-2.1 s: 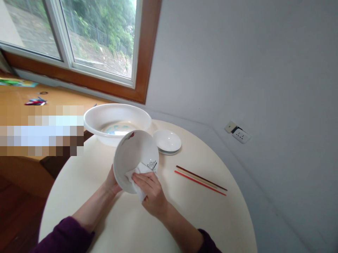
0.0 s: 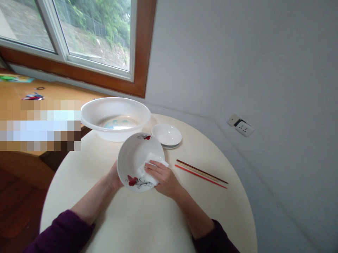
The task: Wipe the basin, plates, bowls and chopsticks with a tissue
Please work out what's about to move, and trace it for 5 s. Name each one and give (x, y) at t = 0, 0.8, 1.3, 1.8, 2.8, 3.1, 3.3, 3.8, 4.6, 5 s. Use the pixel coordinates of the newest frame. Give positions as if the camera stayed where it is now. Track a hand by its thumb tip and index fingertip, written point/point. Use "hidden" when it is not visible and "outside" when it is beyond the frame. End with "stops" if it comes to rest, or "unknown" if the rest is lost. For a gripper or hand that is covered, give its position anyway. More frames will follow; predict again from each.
white tissue: (153, 167) (149, 172) (149, 175) (151, 171) (146, 177) (151, 171) (148, 173) (151, 168) (142, 185) (142, 181)
white bowl with red flower pattern: (140, 162) (142, 159) hidden hidden (140, 164) (146, 155) (145, 155) (140, 160) (147, 167) (146, 171)
left hand: (132, 153)/(148, 151) (122, 152)/(140, 153) unknown
right hand: (153, 177)/(144, 170) (149, 181)/(142, 173) (147, 186)/(142, 178) (154, 178)/(146, 171) (149, 184)/(144, 180) (150, 176)/(145, 172) (149, 177)/(143, 173) (157, 173)/(149, 168) (141, 198)/(133, 173) (140, 195)/(135, 169)

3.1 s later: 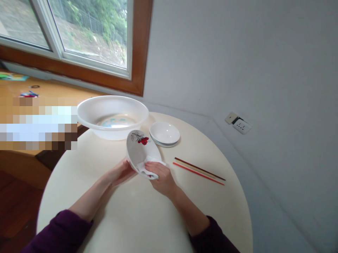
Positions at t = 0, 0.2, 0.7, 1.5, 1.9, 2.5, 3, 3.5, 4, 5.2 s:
white tissue: (148, 169) (146, 171) (149, 166) (140, 183) (140, 179) (138, 172) (143, 169) (138, 179) (147, 174) (143, 173)
white bowl with red flower pattern: (144, 153) (143, 153) (138, 158) (145, 165) (144, 169) (145, 172) (144, 161) (140, 161) hidden (140, 158)
left hand: (128, 160)/(147, 150) (131, 161)/(141, 148) (124, 150)/(140, 148) (134, 152)/(144, 160) (134, 156)/(141, 162) (136, 158)/(145, 165) (132, 151)/(144, 155) (133, 154)/(138, 155) unknown
right hand: (148, 174)/(143, 170) (146, 175)/(141, 171) (155, 171)/(147, 167) (139, 196)/(130, 171) (138, 192)/(133, 167) (136, 204)/(130, 171) (144, 187)/(139, 167) (138, 185)/(135, 181) (149, 179)/(146, 176) (146, 178)/(139, 175)

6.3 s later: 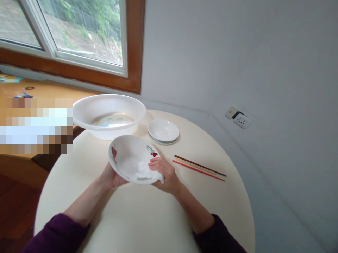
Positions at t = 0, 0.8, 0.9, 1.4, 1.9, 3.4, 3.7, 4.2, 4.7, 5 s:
white tissue: (148, 171) (170, 162) (171, 158) (173, 148) (164, 143) (122, 166) (126, 169) (138, 174) (157, 148) (148, 143)
white bowl with red flower pattern: (135, 160) (144, 157) (145, 156) (143, 148) (142, 149) (143, 150) (141, 147) (141, 145) (141, 151) (142, 153)
left hand: (118, 147)/(142, 150) (121, 149)/(126, 152) (123, 150)/(126, 155) (122, 145)/(127, 141) (123, 145)/(128, 145) (118, 147)/(132, 146) (118, 148)/(129, 143) (118, 148)/(129, 143) (120, 149)/(127, 143) (122, 149)/(130, 143)
right hand: (146, 181)/(148, 172) (162, 161)/(156, 163) (165, 156)/(159, 157) (171, 147)/(164, 156) (161, 142)/(160, 132) (121, 178)/(117, 163) (128, 180)/(121, 167) (140, 182)/(132, 170) (156, 151)/(154, 135) (146, 146)/(142, 133)

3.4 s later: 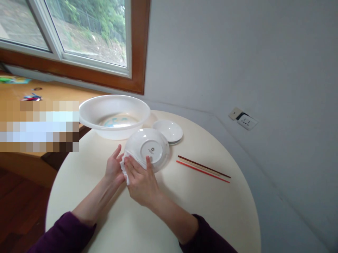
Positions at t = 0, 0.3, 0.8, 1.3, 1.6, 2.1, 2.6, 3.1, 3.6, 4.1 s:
white tissue: (127, 166) (131, 169) (143, 173) (162, 148) (154, 143) (145, 150) (144, 162) (148, 156) (149, 200) (146, 202)
white bowl with red flower pattern: (148, 150) (145, 147) (145, 145) (145, 151) (146, 153) (147, 153) (147, 153) (149, 152) (146, 152) (134, 142)
left hand: (123, 147)/(137, 146) (123, 148)/(134, 143) (124, 148)/(133, 143) (125, 149)/(132, 143) (127, 149)/(134, 143) (127, 149)/(135, 142) (126, 149)/(133, 143) (127, 149)/(136, 143) (122, 148)/(127, 143) (107, 137)/(109, 130)
right hand: (127, 177)/(122, 162) (133, 180)/(127, 167) (145, 181)/(137, 170) (161, 151)/(159, 135) (152, 147)/(148, 133) (140, 158)/(135, 146) (145, 173)/(137, 164) (142, 169)/(138, 156) (149, 194)/(152, 197) (144, 199)/(148, 200)

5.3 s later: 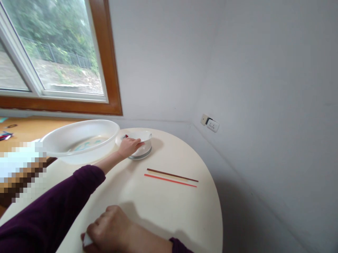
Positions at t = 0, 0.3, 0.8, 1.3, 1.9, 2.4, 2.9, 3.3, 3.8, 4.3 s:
white tissue: (87, 240) (86, 238) (90, 237) (89, 238) (90, 238) (90, 236) (92, 234) (95, 232) stops
white bowl with red flower pattern: (134, 138) (134, 140) (134, 142) (135, 142) (134, 142) (132, 137) (128, 135) (129, 141) (132, 139) (143, 131)
small plain white bowl: (140, 150) (140, 150) (140, 150) (140, 150) (141, 149) (135, 145) (133, 137) (133, 140) (137, 137) (147, 138)
left hand: (144, 143)/(138, 146) (143, 146)/(137, 149) (142, 149)/(139, 150) (141, 151)/(145, 147) (142, 152)/(137, 154) (143, 139)/(137, 144) (131, 126)/(129, 134) (115, 129)/(121, 130) (125, 124)/(129, 128) (148, 142)/(142, 142)
right hand: (84, 244)/(94, 234) (85, 242)/(95, 234) (84, 243)/(96, 233) (83, 244)/(95, 234) (82, 243)/(95, 234) (86, 246)/(97, 235) (85, 245)/(97, 231) (87, 240)/(99, 232) (87, 243)/(99, 233) (93, 240)/(100, 234)

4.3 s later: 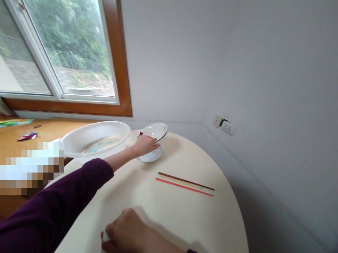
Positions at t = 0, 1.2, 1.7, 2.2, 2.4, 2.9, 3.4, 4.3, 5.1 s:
white tissue: (106, 237) (106, 236) (106, 236) (114, 241) (115, 241) (120, 212) (153, 189) (129, 250) (129, 250)
white bowl with red flower pattern: (153, 133) (147, 144) stops
small plain white bowl: (157, 141) (153, 154) (154, 154) (150, 155) stops
bunch of brown, tan and red chopsticks: (185, 184) (185, 184) (185, 184) (185, 184) (185, 184) (185, 184) (185, 184) (182, 181) (146, 185)
left hand: (158, 144)/(152, 144) (152, 156)/(150, 156) (153, 156)/(150, 156) (149, 158)/(151, 153) (138, 156)/(139, 156) (130, 171)/(132, 174) (129, 170)/(132, 172) (129, 171)/(133, 173) (139, 191)/(142, 176)
right hand: (104, 245)/(111, 239) (103, 247)/(111, 236) (103, 246)/(111, 236) (107, 230)/(114, 233) (112, 220)/(118, 231) (131, 190)/(137, 198) (172, 176)/(175, 179) (181, 183)/(182, 179) (140, 194)/(146, 178)

